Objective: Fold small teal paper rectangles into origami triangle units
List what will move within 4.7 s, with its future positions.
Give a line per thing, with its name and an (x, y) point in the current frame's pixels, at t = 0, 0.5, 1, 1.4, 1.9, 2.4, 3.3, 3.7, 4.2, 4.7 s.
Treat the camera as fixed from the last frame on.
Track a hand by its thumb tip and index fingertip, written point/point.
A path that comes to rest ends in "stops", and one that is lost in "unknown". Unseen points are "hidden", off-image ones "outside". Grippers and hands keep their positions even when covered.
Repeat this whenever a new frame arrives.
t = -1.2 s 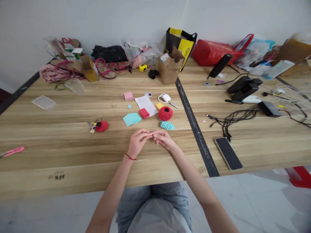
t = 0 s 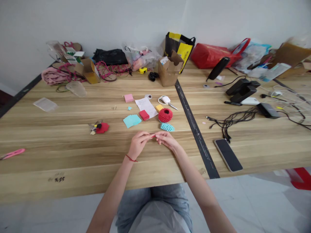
left hand: (149, 138)/(154, 137) (150, 138)/(154, 137) (147, 133)/(149, 134) (148, 134)/(148, 135) (148, 134)/(149, 135) (150, 137)/(151, 135) (149, 135)/(151, 133) stops

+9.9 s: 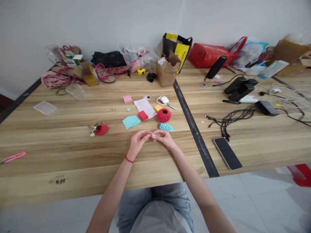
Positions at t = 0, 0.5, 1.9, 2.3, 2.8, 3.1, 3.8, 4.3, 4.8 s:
left hand: (150, 136)/(151, 133) (150, 137)/(150, 136) (150, 134)/(149, 139) (150, 135)/(148, 140) (151, 136)/(149, 140) (150, 134)/(149, 140) (150, 137)/(151, 135) (151, 138)/(152, 137) (151, 135)/(150, 139)

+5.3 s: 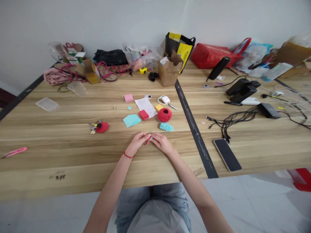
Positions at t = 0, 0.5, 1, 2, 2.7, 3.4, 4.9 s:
teal modular origami assembly: (167, 127) (167, 127) (167, 127) (167, 127) (167, 127) (180, 123) hidden
small teal paper rectangle: hidden hidden hidden (131, 123) (133, 127) stops
left hand: (151, 136)/(148, 140) (151, 136)/(148, 140) (151, 134)/(151, 137) (135, 130)/(134, 123) (136, 129)/(135, 124) (136, 129)/(134, 124) (133, 128)/(135, 127)
right hand: (151, 140)/(147, 139) (150, 140)/(146, 139) (151, 136)/(151, 134) (151, 136)/(149, 134) (158, 132)/(154, 129) (176, 125)/(187, 118) unknown

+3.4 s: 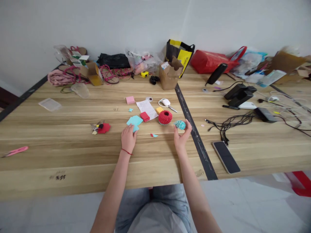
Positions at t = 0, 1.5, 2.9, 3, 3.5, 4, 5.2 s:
teal modular origami assembly: (180, 125) hidden (172, 124) (172, 124) (178, 120) (153, 132) (153, 135)
left hand: (137, 131)/(135, 126) (134, 129)/(136, 128) (137, 130)/(138, 129) (137, 130)/(138, 129) (137, 130)/(137, 126) (150, 134)/(148, 129) (149, 135)/(148, 133)

